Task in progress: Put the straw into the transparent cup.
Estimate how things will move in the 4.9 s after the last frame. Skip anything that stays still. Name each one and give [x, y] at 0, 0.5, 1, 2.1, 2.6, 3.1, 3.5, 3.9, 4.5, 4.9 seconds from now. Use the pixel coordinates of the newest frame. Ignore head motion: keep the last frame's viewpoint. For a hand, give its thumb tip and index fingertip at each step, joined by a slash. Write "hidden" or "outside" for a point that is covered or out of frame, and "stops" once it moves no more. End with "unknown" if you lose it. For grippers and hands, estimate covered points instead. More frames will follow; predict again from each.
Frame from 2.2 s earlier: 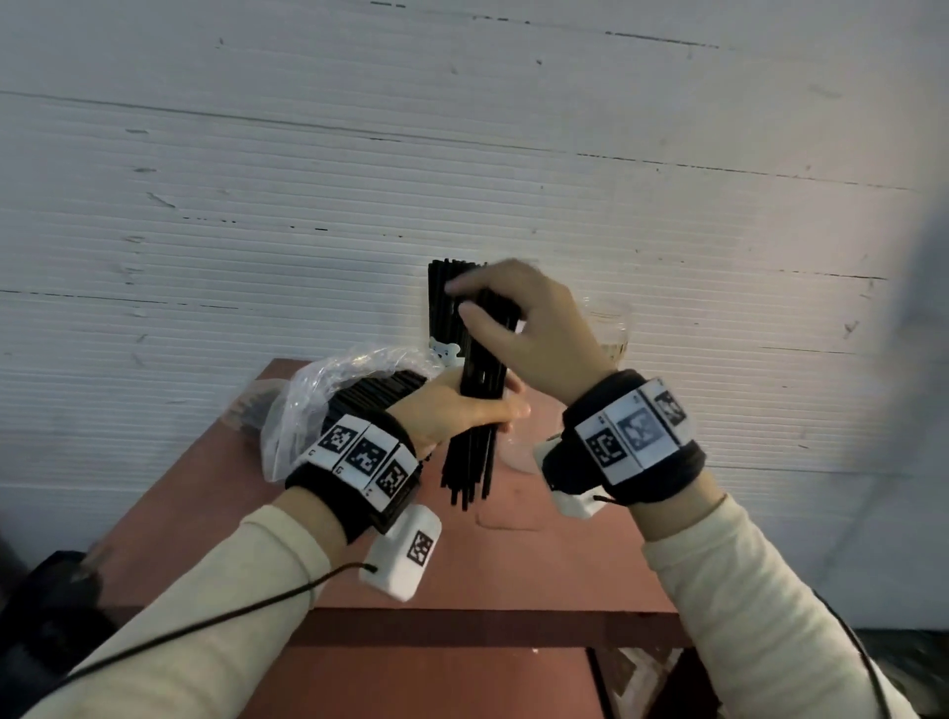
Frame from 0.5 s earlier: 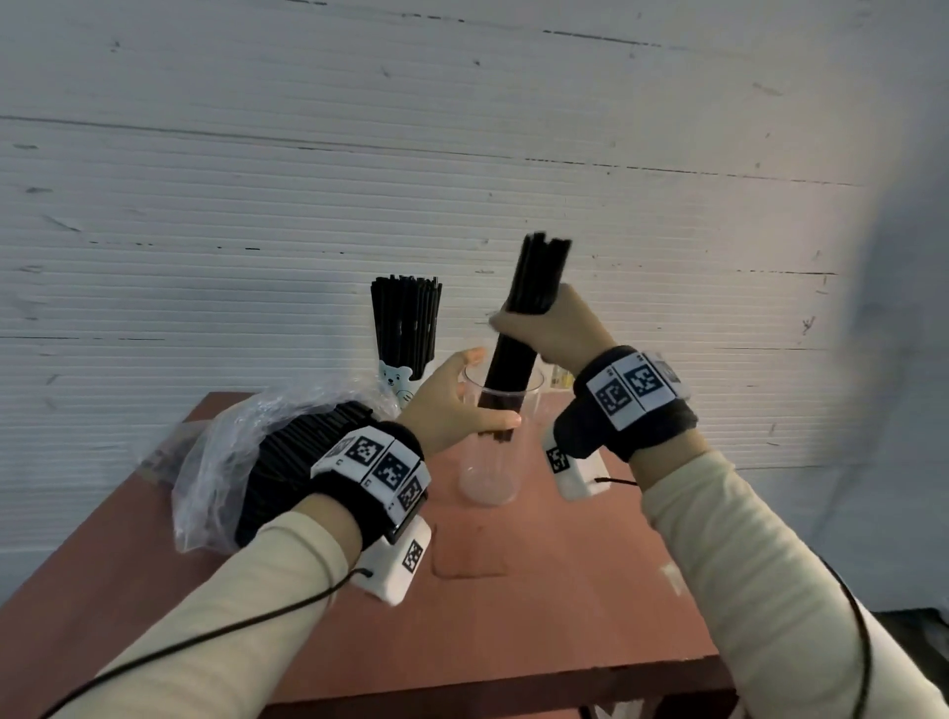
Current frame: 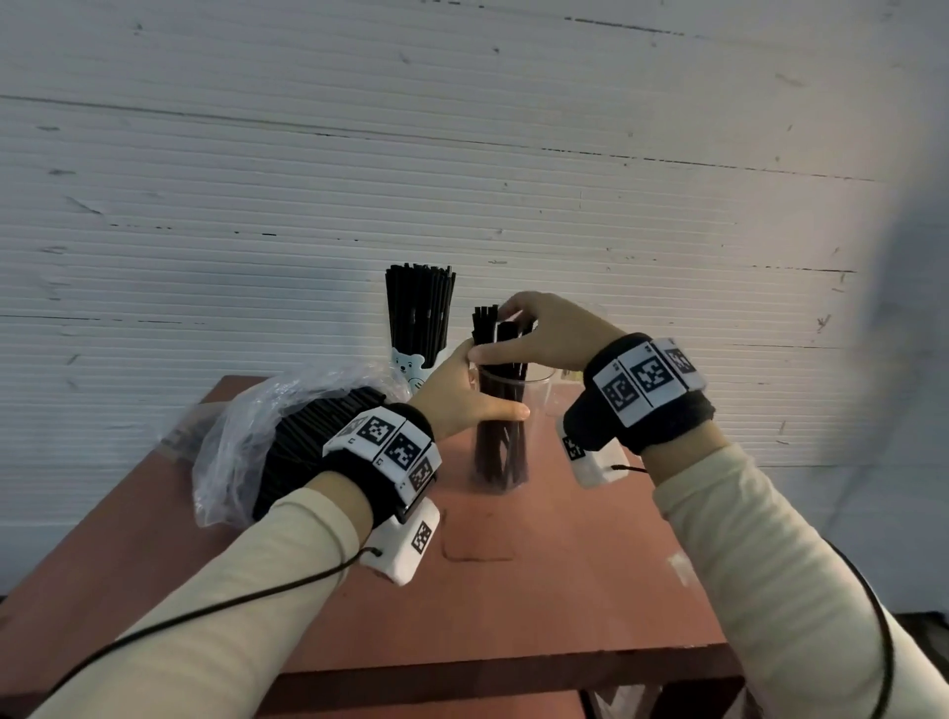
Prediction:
bundle of black straws: hidden hidden [297, 443] [328, 417] [398, 423] [464, 381] [483, 441] [478, 430] [581, 289] [564, 291]
left hand: [520, 410]/[498, 350] [330, 381]/[344, 354] [243, 422]/[281, 379] [281, 436]/[260, 358] [395, 447]/[391, 432] [513, 390]/[503, 405] [528, 472]/[525, 462] [527, 451]/[515, 472] [554, 409]/[468, 314] [532, 403]/[497, 343]
right hand: [472, 349]/[494, 324] [369, 379]/[359, 382] [261, 464]/[284, 445] [353, 440]/[327, 434] [385, 458]/[355, 429] [443, 283]/[426, 257] [462, 373]/[452, 364] [473, 418]/[485, 321] [554, 250]/[575, 255] [541, 257]/[577, 263]

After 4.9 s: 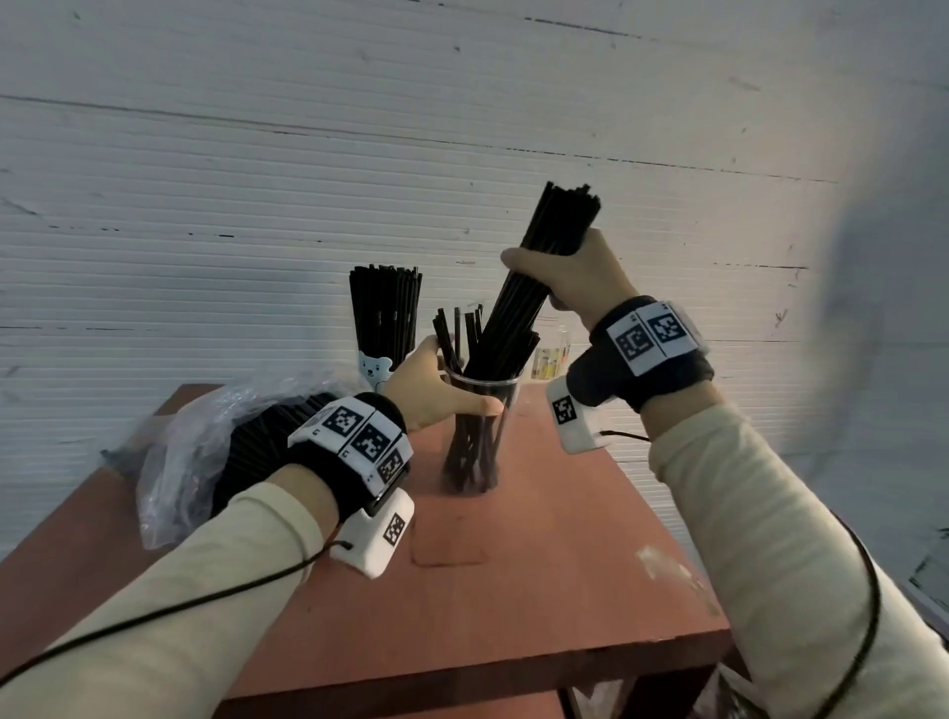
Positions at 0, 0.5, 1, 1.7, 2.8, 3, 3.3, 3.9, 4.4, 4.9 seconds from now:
bundle of black straws: [528, 291] [480, 387] hidden hidden hidden hidden hidden hidden hidden hidden
bundle of black straws: hidden hidden hidden hidden [255, 457] [263, 441] [291, 426] [366, 426] [401, 337] [413, 445]
left hand: [500, 403]/[464, 344] [501, 408]/[475, 357] [497, 406]/[479, 364] [242, 370]/[255, 329] [179, 447]/[227, 391] [181, 450]/[228, 392] [213, 455]/[229, 394] [352, 439]/[347, 436] [452, 338]/[427, 361] [466, 422]/[460, 426]
right hand: [503, 256]/[540, 262] [455, 319]/[473, 296] [460, 306]/[448, 283] [270, 475]/[266, 452] [260, 472]/[227, 469] [268, 465]/[232, 456] [299, 457]/[268, 442] [379, 457]/[332, 430] [403, 254]/[409, 163] [380, 357]/[371, 313]

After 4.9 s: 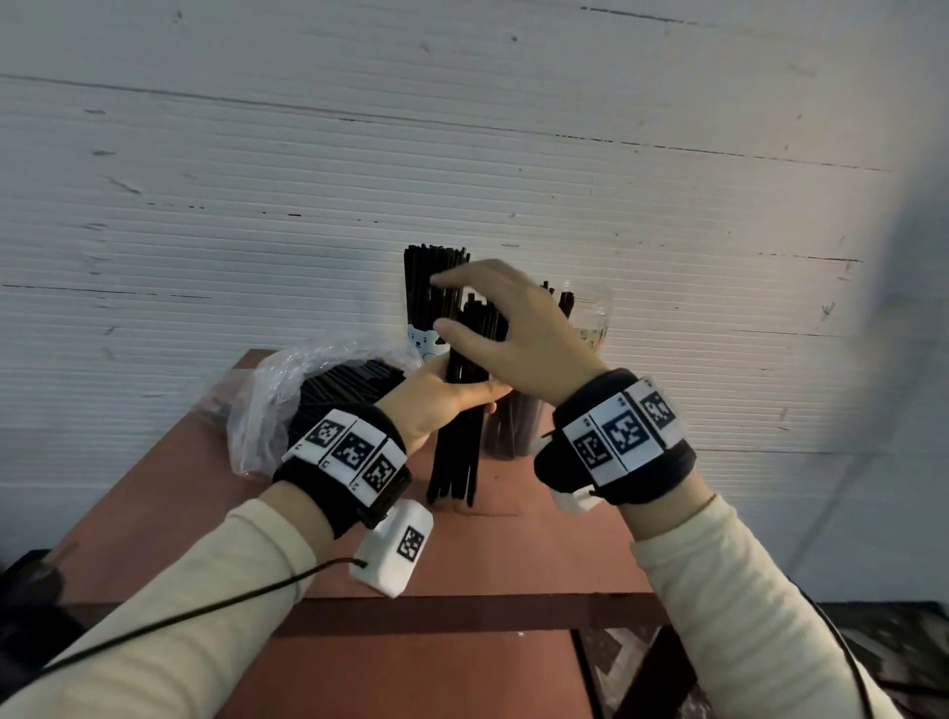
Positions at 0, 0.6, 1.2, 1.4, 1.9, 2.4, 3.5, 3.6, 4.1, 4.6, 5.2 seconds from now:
bundle of black straws: [464, 400] [464, 416] [500, 406] [575, 300] [590, 248] [536, 329] hidden hidden hidden hidden hidden
left hand: [511, 385]/[505, 389] [513, 419]/[493, 457] [548, 453]/[529, 453] [546, 393]/[504, 327] [545, 375]/[530, 323] [547, 373]/[534, 322] [540, 382]/[484, 317] [508, 380]/[468, 323] [297, 394]/[318, 355] [260, 396]/[301, 345] [245, 395]/[288, 346]
right hand: [441, 319]/[434, 281] [441, 343]/[437, 333] [469, 383]/[489, 379] [540, 278]/[551, 284] [572, 212]/[580, 222] [520, 273]/[547, 234] [510, 288]/[496, 264] [508, 280]/[494, 250] [349, 419]/[345, 398] [311, 411]/[315, 407] [302, 425]/[282, 407]

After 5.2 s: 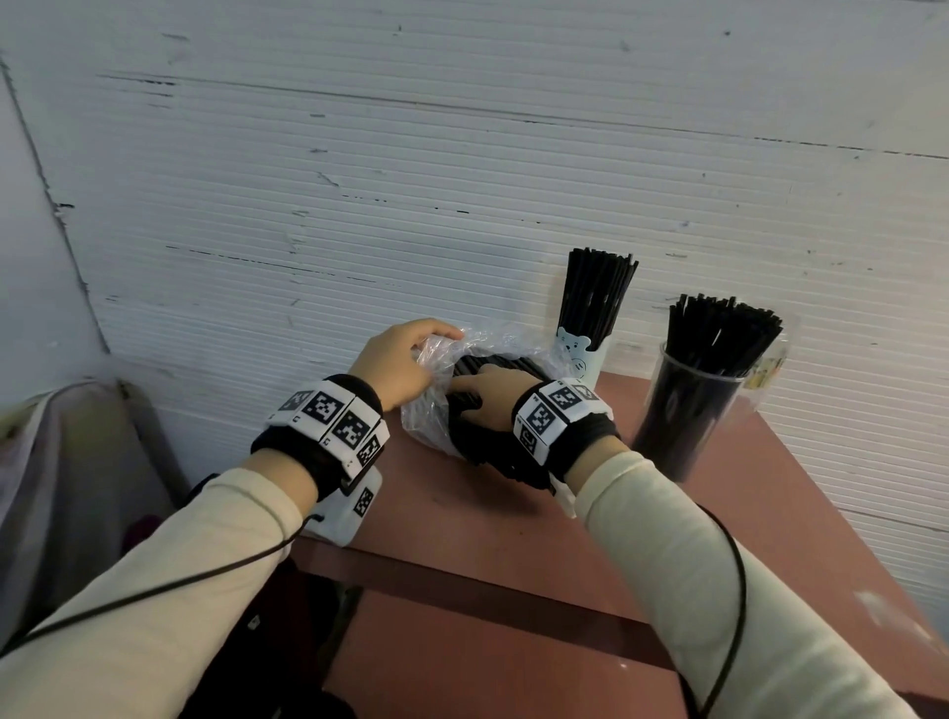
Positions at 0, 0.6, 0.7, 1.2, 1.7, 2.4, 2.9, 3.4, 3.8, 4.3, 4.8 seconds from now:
bundle of black straws: [466, 400] [492, 375] [502, 373] [559, 382] [644, 347] [637, 399] [750, 342] [825, 269] [734, 324] [709, 346] hidden
left hand: [421, 376]/[462, 336] [426, 379]/[464, 337] [428, 382]/[465, 338] [538, 428]/[554, 348] [670, 362]/[630, 383] [698, 424]/[670, 439] [755, 437]/[720, 389] [724, 403]/[687, 336] stops
right hand: [462, 411]/[444, 392] [497, 384]/[477, 371] [507, 388]/[489, 374] [579, 405]/[558, 382] [682, 301]/[693, 229] [648, 349]/[691, 256] [718, 319]/[731, 328] [810, 235]/[822, 245] [699, 306]/[708, 302] [714, 283]/[700, 253] [689, 315]/[674, 290]

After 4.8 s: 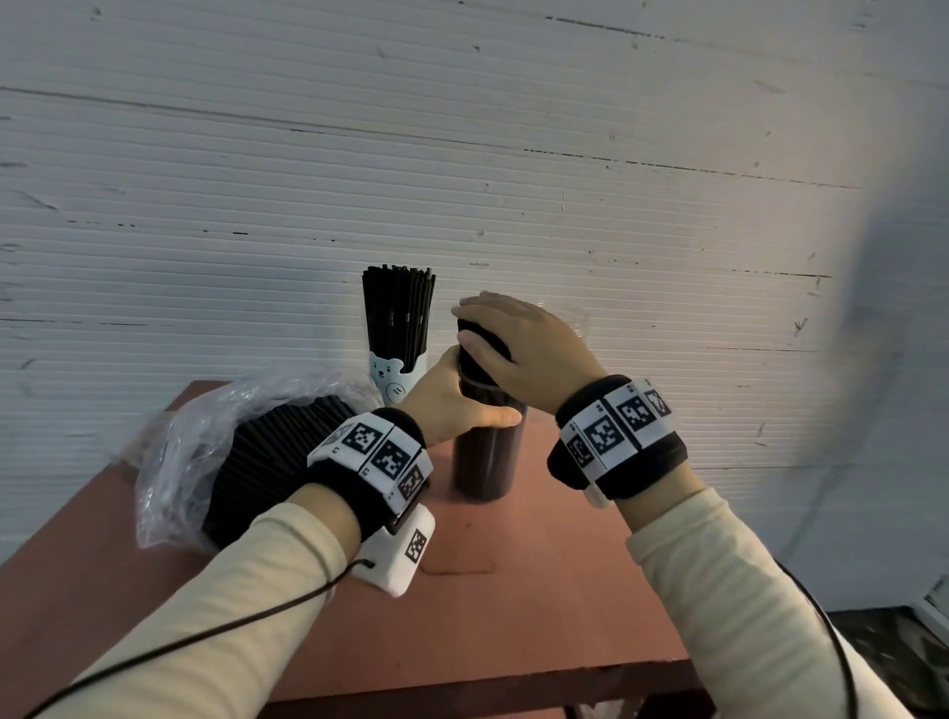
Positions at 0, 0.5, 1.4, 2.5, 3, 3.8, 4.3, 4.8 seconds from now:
bundle of black straws: hidden hidden [261, 462] [356, 448] [380, 352] [418, 446] [450, 444] [563, 271]
left hand: [517, 411]/[488, 352] [357, 391]/[360, 344] [174, 439]/[224, 388] [353, 465]/[350, 449] [440, 353]/[418, 388] [463, 481]/[458, 483] [502, 487]/[488, 517] [519, 403]/[438, 310]
right hand: [466, 331]/[453, 305] [416, 340]/[384, 348] [266, 478]/[230, 458] [356, 480]/[312, 453] [370, 277]/[374, 166] [384, 380]/[376, 350] [410, 448]/[406, 410] [540, 243]/[546, 250]

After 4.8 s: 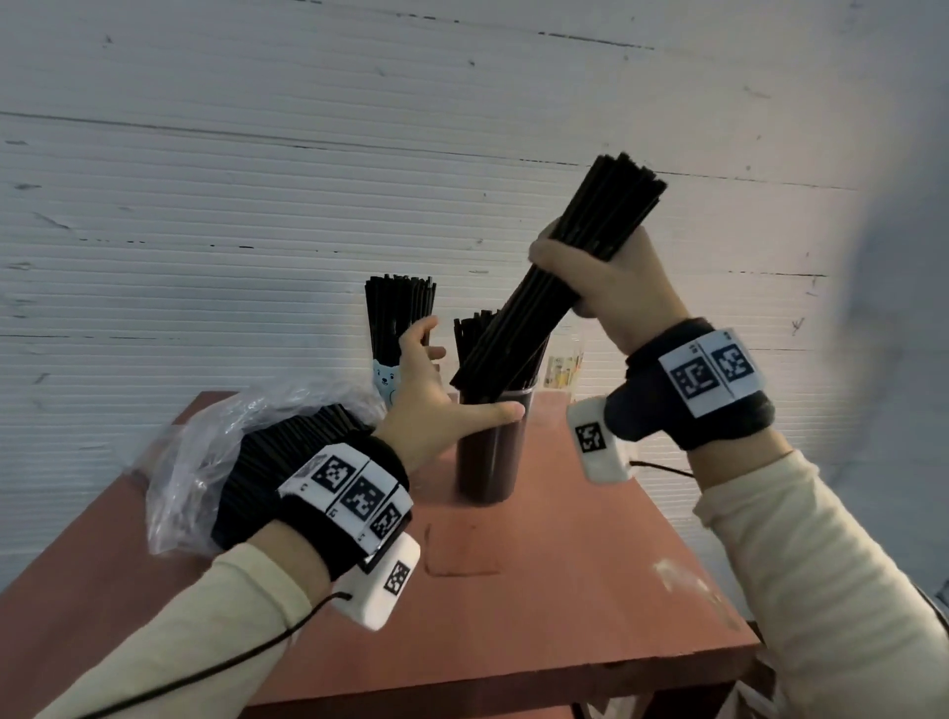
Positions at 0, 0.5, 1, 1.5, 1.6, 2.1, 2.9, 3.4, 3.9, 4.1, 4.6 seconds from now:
bundle of black straws: [558, 277] [557, 271] [540, 287] [512, 329] [508, 330] [495, 371] hidden hidden hidden hidden hidden
left hand: [519, 406]/[439, 317] [513, 414]/[490, 351] [513, 414]/[490, 355] [513, 413]/[488, 357] [513, 413]/[488, 355] [518, 419]/[491, 363] [499, 417]/[466, 362] [509, 423]/[471, 365] [313, 389]/[335, 357] [238, 430]/[259, 392] [195, 445]/[240, 392]
right hand: [535, 251]/[541, 258] [545, 236]/[551, 244] [520, 254]/[539, 263] [471, 314]/[498, 311] [469, 312]/[496, 279] [492, 306]/[488, 276] [467, 279]/[483, 208] [464, 347]/[452, 309] [359, 374]/[352, 378] [277, 475]/[287, 463] [273, 503]/[245, 487]

